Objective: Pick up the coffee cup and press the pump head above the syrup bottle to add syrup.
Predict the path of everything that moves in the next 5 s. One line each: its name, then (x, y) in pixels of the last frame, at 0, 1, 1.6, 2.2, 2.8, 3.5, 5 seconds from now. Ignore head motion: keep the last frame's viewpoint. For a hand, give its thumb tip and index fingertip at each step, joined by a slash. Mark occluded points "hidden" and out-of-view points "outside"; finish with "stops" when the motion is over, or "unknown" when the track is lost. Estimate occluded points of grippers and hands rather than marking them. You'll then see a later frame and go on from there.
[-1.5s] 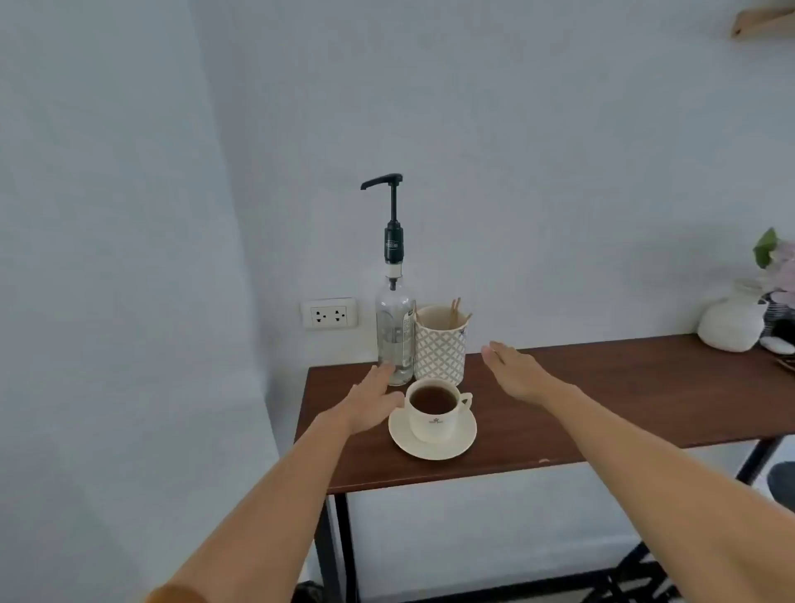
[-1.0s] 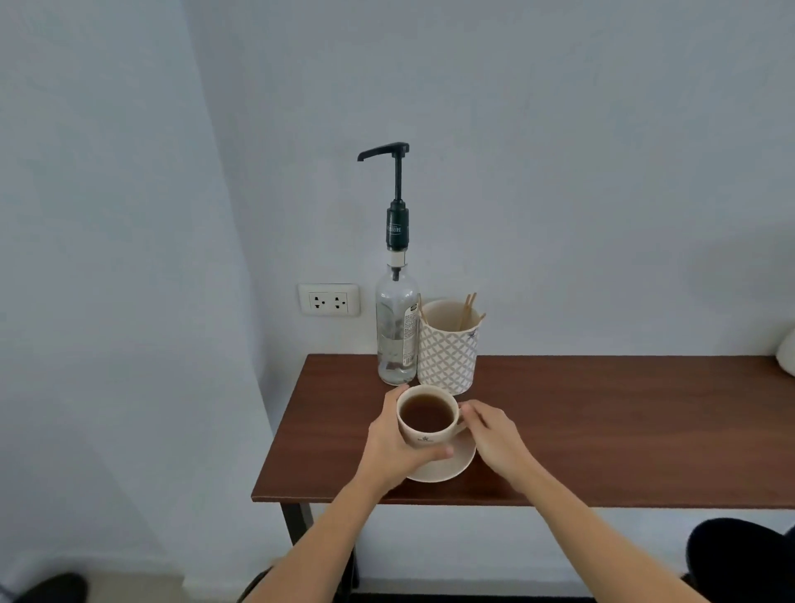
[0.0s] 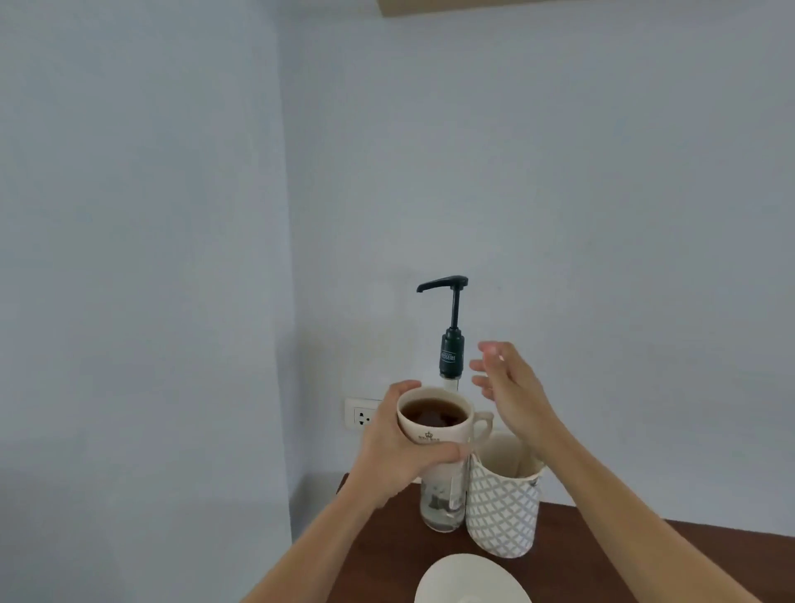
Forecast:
white coffee cup: (436, 425) (411, 337) (414, 337) (414, 334) (414, 335) (413, 336) (464, 501)
left hand: (465, 459)/(428, 389) (436, 346)/(407, 307) (439, 348)/(409, 308) (440, 342)/(410, 304) (439, 341)/(410, 306) (440, 343)/(410, 306) (494, 543)/(457, 462)
right hand: (487, 346)/(474, 351) (442, 278)/(435, 294) (445, 284)/(435, 298) (443, 277)/(439, 295) (445, 281)/(435, 297) (448, 288)/(444, 305) (508, 476)/(475, 468)

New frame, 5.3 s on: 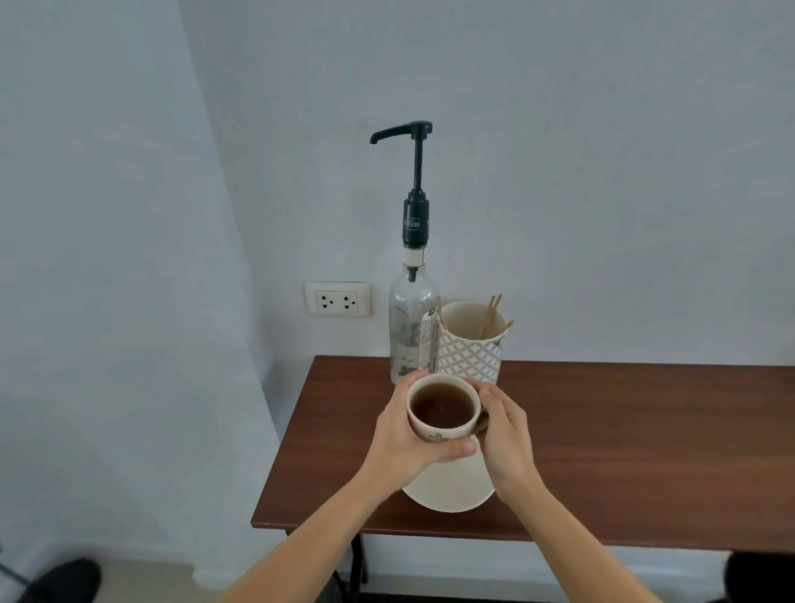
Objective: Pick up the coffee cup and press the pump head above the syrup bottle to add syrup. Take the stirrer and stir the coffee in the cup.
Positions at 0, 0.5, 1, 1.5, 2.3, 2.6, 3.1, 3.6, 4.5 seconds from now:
white coffee cup: (443, 412) (450, 435) stops
wooden stirrer: hidden hidden hidden (482, 313) (497, 289) (503, 344) (465, 381) stops
left hand: (471, 448)/(437, 379) (479, 477)/(442, 400) (480, 474)/(434, 389) (474, 472)/(435, 399) stops
right hand: (484, 392)/(456, 385) (487, 411)/(460, 408) (509, 345)/(516, 338) (494, 292)/(488, 290) (523, 239)/(517, 248) (528, 308)/(538, 301) (464, 368)/(467, 372) stops

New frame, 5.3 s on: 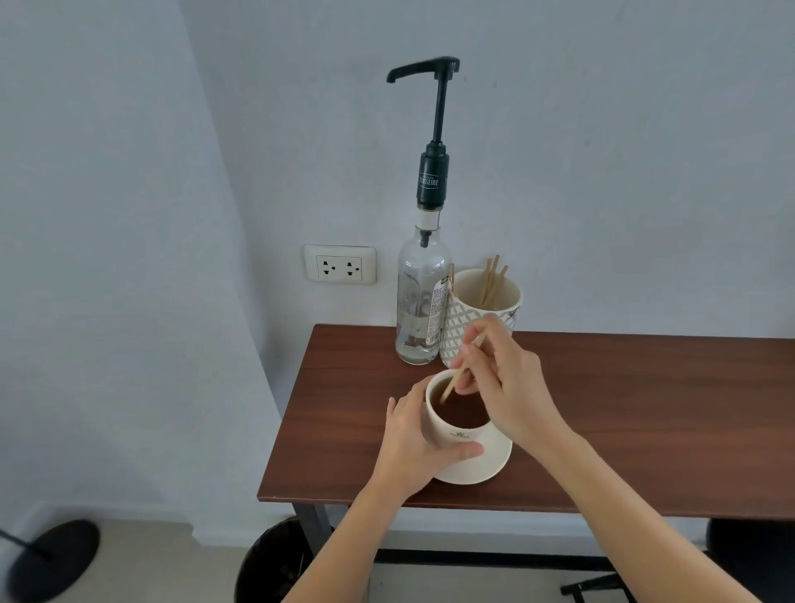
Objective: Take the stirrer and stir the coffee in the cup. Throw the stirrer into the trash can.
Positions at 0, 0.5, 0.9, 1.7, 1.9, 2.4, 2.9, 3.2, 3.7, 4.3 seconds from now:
wooden stirrer: (462, 367) (475, 352) (473, 356) (495, 376) (492, 365) (491, 366) (553, 358) (549, 364) (373, 396) (188, 464)
left hand: (484, 445)/(448, 376) (485, 445)/(449, 376) (486, 446)/(450, 375) (490, 449)/(456, 380) (487, 447)/(453, 379) (487, 447)/(453, 379) (491, 448)/(456, 377) (492, 457)/(465, 379) (196, 374)/(191, 363) (186, 354)/(161, 327)
right hand: (469, 343)/(464, 345) (481, 328)/(476, 331) (477, 329)/(474, 331) (501, 340)/(498, 339) (496, 336)/(492, 335) (503, 339)/(500, 338) (577, 342)/(576, 340) (581, 339)/(579, 342) (428, 378)/(420, 383) (200, 454)/(199, 451)

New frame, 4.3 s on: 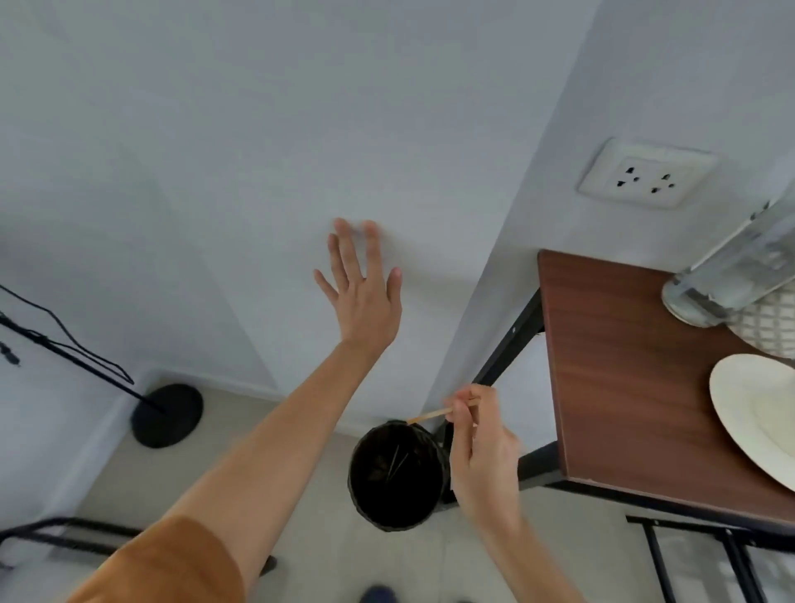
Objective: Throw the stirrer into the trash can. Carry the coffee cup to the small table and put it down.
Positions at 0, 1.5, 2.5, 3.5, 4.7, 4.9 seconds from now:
white saucer: (770, 418) (752, 427) (786, 524) outside hidden hidden
left hand: (393, 267)/(363, 227) outside/(731, 367) outside/(773, 448) unknown
right hand: (458, 402)/(453, 397) outside outside outside unknown

